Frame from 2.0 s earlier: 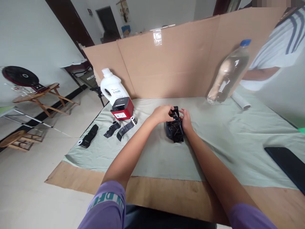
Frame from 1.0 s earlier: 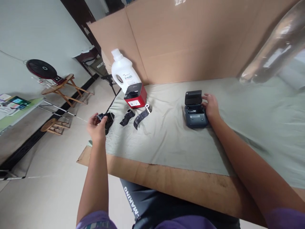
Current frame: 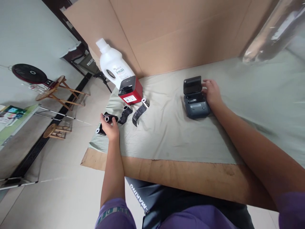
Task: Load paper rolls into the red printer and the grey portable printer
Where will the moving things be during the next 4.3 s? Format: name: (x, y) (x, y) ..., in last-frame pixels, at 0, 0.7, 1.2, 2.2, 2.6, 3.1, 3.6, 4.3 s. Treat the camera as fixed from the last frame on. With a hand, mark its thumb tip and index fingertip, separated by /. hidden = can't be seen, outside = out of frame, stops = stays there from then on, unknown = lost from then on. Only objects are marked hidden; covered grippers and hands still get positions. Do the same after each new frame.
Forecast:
black paper roll with white core: (143, 106) (143, 106) (146, 101) (158, 107) (184, 96) (188, 99) (199, 94) (194, 102)
left hand: (115, 119)/(102, 114) (127, 110)/(127, 105) (150, 102)/(147, 99) (164, 103)/(157, 97) (189, 102)/(183, 85) (193, 103)/(186, 88) (200, 112)/(200, 100) (199, 113)/(205, 110)
right hand: (205, 81)/(202, 81) (205, 80)/(202, 81) (206, 80)/(202, 81) (207, 78)/(206, 76) (187, 93)/(187, 94) (190, 101)/(192, 100) (203, 89)/(196, 92) (194, 93)/(192, 95)

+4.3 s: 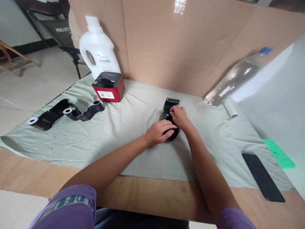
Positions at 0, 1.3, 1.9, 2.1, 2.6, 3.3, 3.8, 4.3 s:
grey portable printer: (170, 118) (170, 118) (170, 118) (170, 118) (173, 125) (172, 128) (167, 125) (168, 122)
black paper roll with white core: (170, 120) (171, 122) (173, 123) (172, 124) (172, 129) (172, 133) (172, 131) hidden
left hand: (173, 130)/(178, 129) (171, 131)/(174, 132) (173, 133)/(174, 129) (173, 135)/(171, 133) (171, 139)/(170, 138) (171, 144)/(172, 142) (170, 144)/(173, 143) (168, 143)/(171, 143)
right hand: (171, 112)/(169, 113) (173, 118)/(172, 114) (173, 117)/(174, 115) (172, 116)/(174, 116) (175, 114)/(176, 113) (174, 117)/(175, 113) (171, 119)/(172, 112) (164, 128)/(174, 112)

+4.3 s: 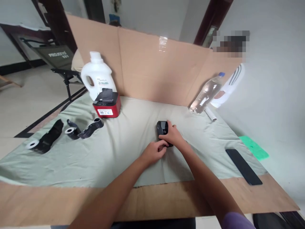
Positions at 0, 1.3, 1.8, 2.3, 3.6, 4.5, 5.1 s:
grey portable printer: (163, 130) (206, 121) stops
red printer with black lid: (107, 105) (107, 105) (107, 105) (111, 105) (162, 128) stops
left hand: (166, 149)/(169, 148) (165, 150)/(167, 150) (95, 103)/(93, 102) (103, 101)/(106, 99) (157, 133)/(151, 120) (153, 131)/(153, 128) (152, 127)/(152, 132)
right hand: (160, 136)/(167, 122) (202, 123)/(214, 118) (138, 122)/(140, 112) (108, 114)/(121, 100) (161, 140)/(170, 126) stops

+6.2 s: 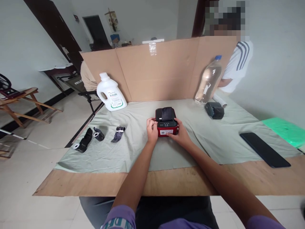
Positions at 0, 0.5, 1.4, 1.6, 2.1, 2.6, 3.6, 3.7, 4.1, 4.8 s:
left hand: (155, 122)/(157, 126) (155, 123)/(158, 125) (157, 124)/(161, 124) (158, 124)/(160, 124) (158, 124)/(160, 125) (158, 124)/(160, 125) (158, 124)/(158, 119) (158, 124)/(157, 119) (157, 124)/(158, 124) (157, 124)/(158, 124)

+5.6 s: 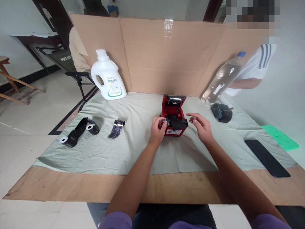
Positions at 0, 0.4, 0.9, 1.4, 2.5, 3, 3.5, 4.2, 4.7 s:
black paper roll with white core: (93, 128) (93, 128) (93, 128) (93, 128) (104, 119) (157, 116) (174, 121) (174, 125) (176, 129)
black paper roll with white core: (174, 120) (175, 120) (134, 100) (113, 104) (113, 108) stops
right hand: (192, 119)/(186, 113) (172, 118)/(171, 118) (128, 97)/(130, 101) (113, 104)/(114, 102) (104, 121)/(101, 115) (159, 110)/(161, 106) (181, 117)/(175, 114) (179, 110)/(178, 113) (186, 98)/(182, 103)

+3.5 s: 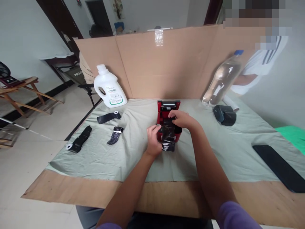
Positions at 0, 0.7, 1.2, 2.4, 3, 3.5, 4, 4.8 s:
red printer with black lid: (169, 122) (169, 122) (169, 123) (169, 125) (169, 125) (169, 125) (169, 125) (113, 108)
black paper roll with white core: (170, 126) (169, 131) (171, 134) (171, 136) (171, 136) (171, 136) (171, 136) hidden
black paper roll with white core: (113, 116) (113, 116) (113, 116) (113, 116) (106, 118) (102, 126) (100, 134) (100, 134)
left hand: (168, 137)/(161, 126) (166, 135)/(169, 132) (167, 137)/(173, 134) (159, 128)/(161, 123) (120, 115)/(123, 108) (105, 122)/(103, 123) (132, 121)/(134, 119) (107, 104)/(111, 103)
right hand: (175, 122)/(170, 119) (173, 115)/(172, 118) (178, 103)/(176, 107) (178, 123)/(178, 112) (179, 122)/(178, 113) (179, 121)/(178, 114) (179, 128)/(178, 117) unknown

